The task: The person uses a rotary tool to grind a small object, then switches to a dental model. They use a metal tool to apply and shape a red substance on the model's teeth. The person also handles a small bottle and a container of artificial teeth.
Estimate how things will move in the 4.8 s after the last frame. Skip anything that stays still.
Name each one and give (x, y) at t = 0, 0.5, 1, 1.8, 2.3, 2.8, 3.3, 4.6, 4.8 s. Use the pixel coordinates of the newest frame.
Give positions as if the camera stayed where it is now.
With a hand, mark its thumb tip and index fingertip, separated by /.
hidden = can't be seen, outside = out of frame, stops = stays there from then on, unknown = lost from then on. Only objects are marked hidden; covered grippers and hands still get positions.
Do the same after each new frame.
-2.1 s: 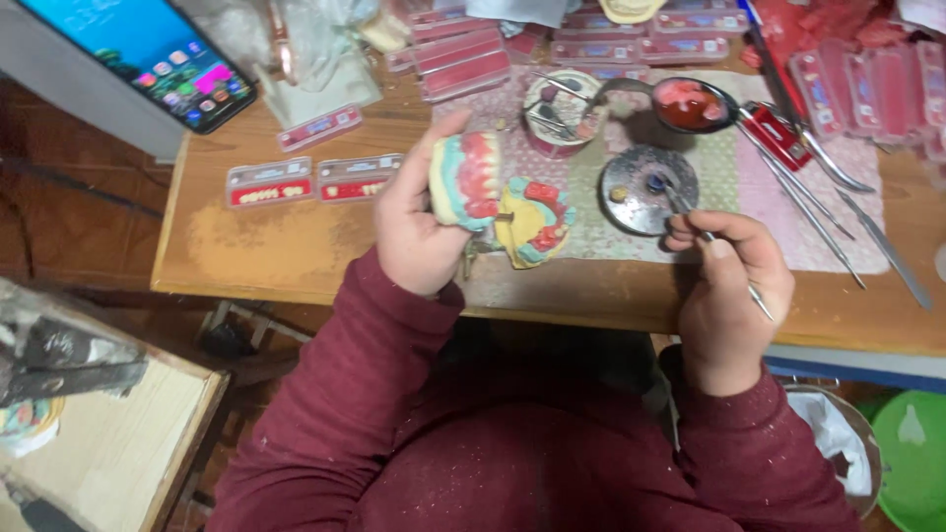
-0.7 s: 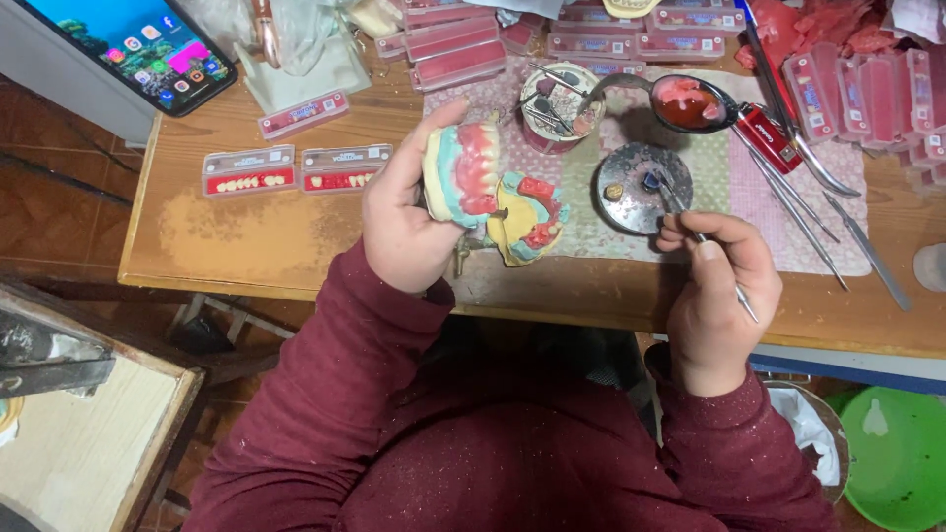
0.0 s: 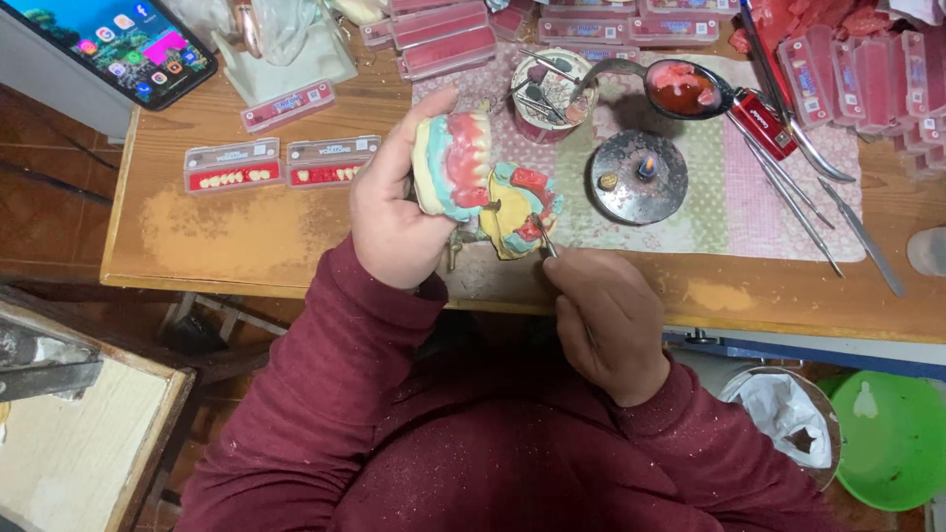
metal wax spatula: (562, 266) (554, 259) (550, 257) (549, 263) (548, 264) (550, 266) (561, 265) (599, 301) (595, 301)
right hand: (568, 292)/(555, 264) (566, 290)/(553, 265) (561, 293)/(551, 265) (564, 296)/(550, 272) (560, 303)/(542, 272) (562, 308)/(541, 277) (581, 304)/(564, 273) (601, 300)/(584, 279) (596, 303)/(578, 278)

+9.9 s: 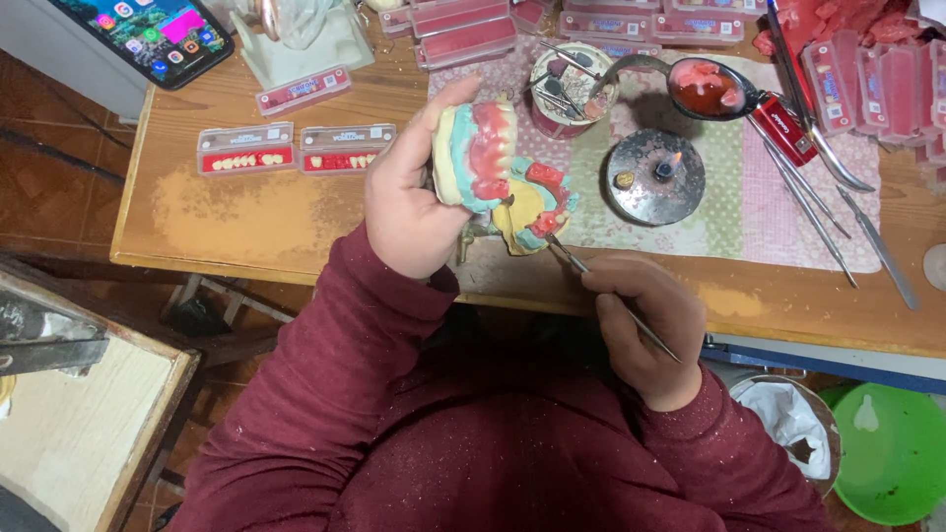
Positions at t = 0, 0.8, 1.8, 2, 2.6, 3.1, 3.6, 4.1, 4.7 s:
metal wax spatula: (612, 297) (613, 298) (610, 303) (673, 284) (838, 186) (791, 240) (753, 236) (750, 228) (750, 228)
small artificial tooth: hidden hidden hidden hidden hidden hidden (375, 209) (387, 227) (506, 316)
left hand: (499, 180)/(468, 87) (504, 183)/(470, 88) (502, 181)/(468, 90) (504, 181)/(468, 89) (493, 160)/(470, 86) (469, 197)/(403, 69) (359, 216)/(354, 204) (388, 230)/(379, 227) (513, 337)/(486, 324)
right hand: (608, 295)/(596, 279) (610, 299)/(597, 278) (604, 303)/(589, 288) (657, 290)/(651, 266) (824, 178)/(795, 171) (769, 271)/(776, 222) (762, 240)/(769, 223) (761, 274)/(751, 278) (532, 357)/(523, 335)

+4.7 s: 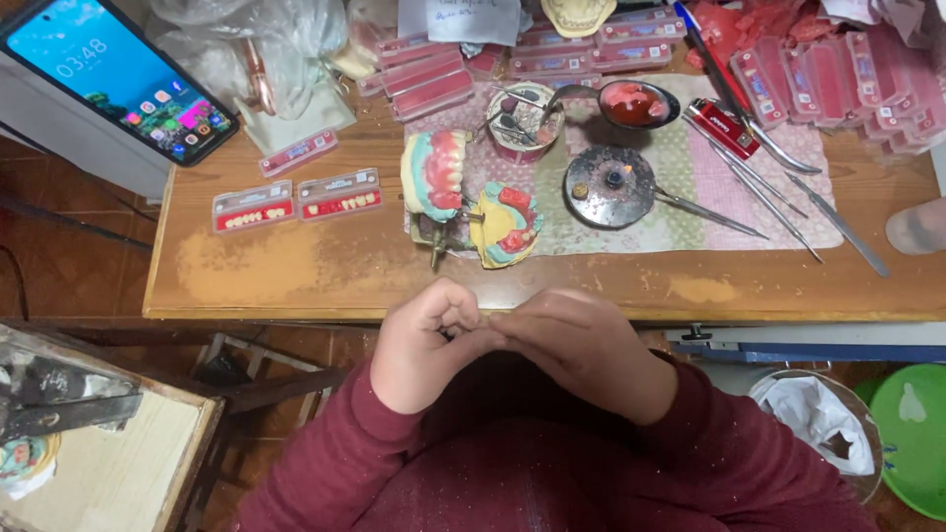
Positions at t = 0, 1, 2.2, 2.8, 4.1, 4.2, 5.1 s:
small artificial tooth: (486, 316) (512, 238) stops
left hand: (496, 336)/(470, 326) (480, 253)/(409, 147) stops
right hand: (512, 351)/(498, 329) (517, 246)/(514, 227) (516, 244)/(517, 234) (517, 246)/(516, 235) (516, 245)/(518, 238) (517, 246)/(516, 237) (519, 254)/(520, 228)

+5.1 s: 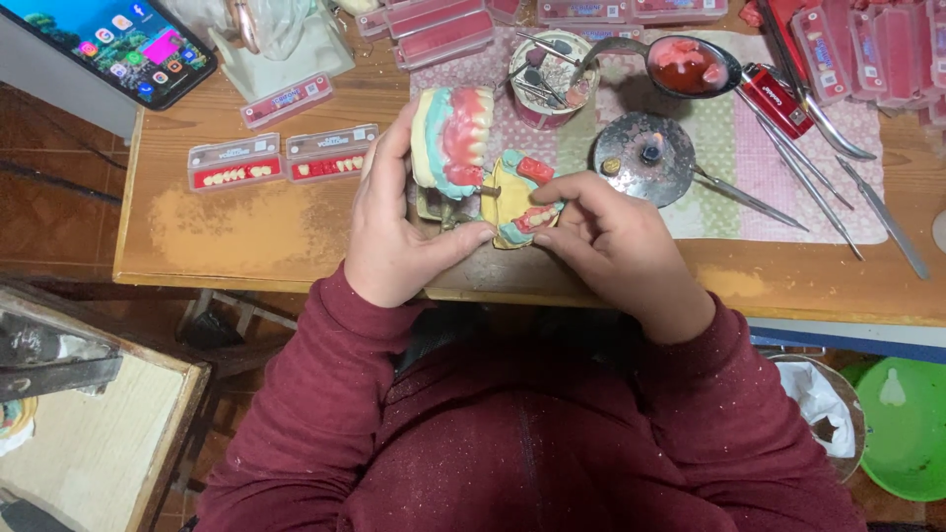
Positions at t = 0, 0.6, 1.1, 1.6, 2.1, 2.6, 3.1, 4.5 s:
dental model on hinged articulator: (477, 170) (477, 178) (474, 189) (568, 272) (577, 276) (563, 276) (556, 279) (557, 281)
metal wax spatula: (746, 199) (754, 211) (806, 225) (761, 212) (755, 193) (758, 195) (697, 232) (678, 244)
left hand: (493, 230)/(414, 107) (508, 194)/(408, 74) (471, 159)/(412, 80) (584, 194)/(564, 123) (599, 214)/(595, 153) (590, 220)/(589, 163) (578, 216)/(579, 159) (571, 221)/(580, 164)
right hand: (539, 236)/(541, 206) (740, 193)/(762, 176) (805, 215)/(784, 199) (734, 197)/(727, 180) (782, 174)/(747, 173) (776, 177)/(739, 164) (675, 212)/(656, 204) (617, 208)/(653, 230)

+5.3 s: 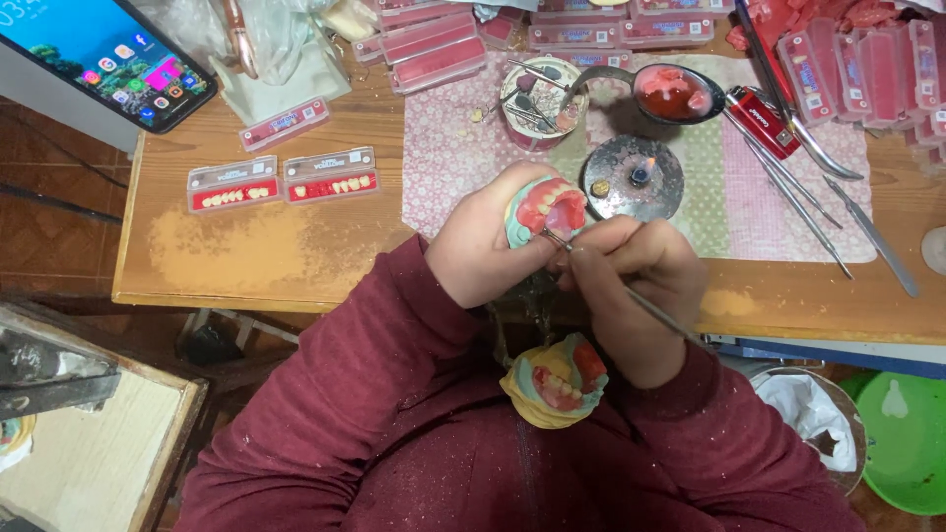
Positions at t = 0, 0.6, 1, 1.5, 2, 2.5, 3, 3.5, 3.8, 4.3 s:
metal wax spatula: (628, 293) (646, 306) (623, 296) (618, 296) (623, 295) (606, 294) (654, 301) (800, 236) (795, 233) (754, 228)
left hand: (559, 243)/(568, 191) (559, 244)/(564, 191) (559, 243)/(562, 193) (558, 245)/(568, 195) (554, 248)/(566, 197) (548, 249)/(559, 189) (557, 245)/(559, 194) (553, 238)/(548, 180) (565, 242)/(553, 175) (569, 282)/(570, 197)
right hand: (583, 251)/(610, 271) (590, 272)/(623, 287) (583, 265)/(615, 279) (572, 264)/(605, 284) (571, 251)/(606, 273) (560, 258)/(593, 277) (590, 259)/(621, 266) (742, 283)/(794, 157) (751, 233)/(747, 217) (749, 234)/(757, 222)

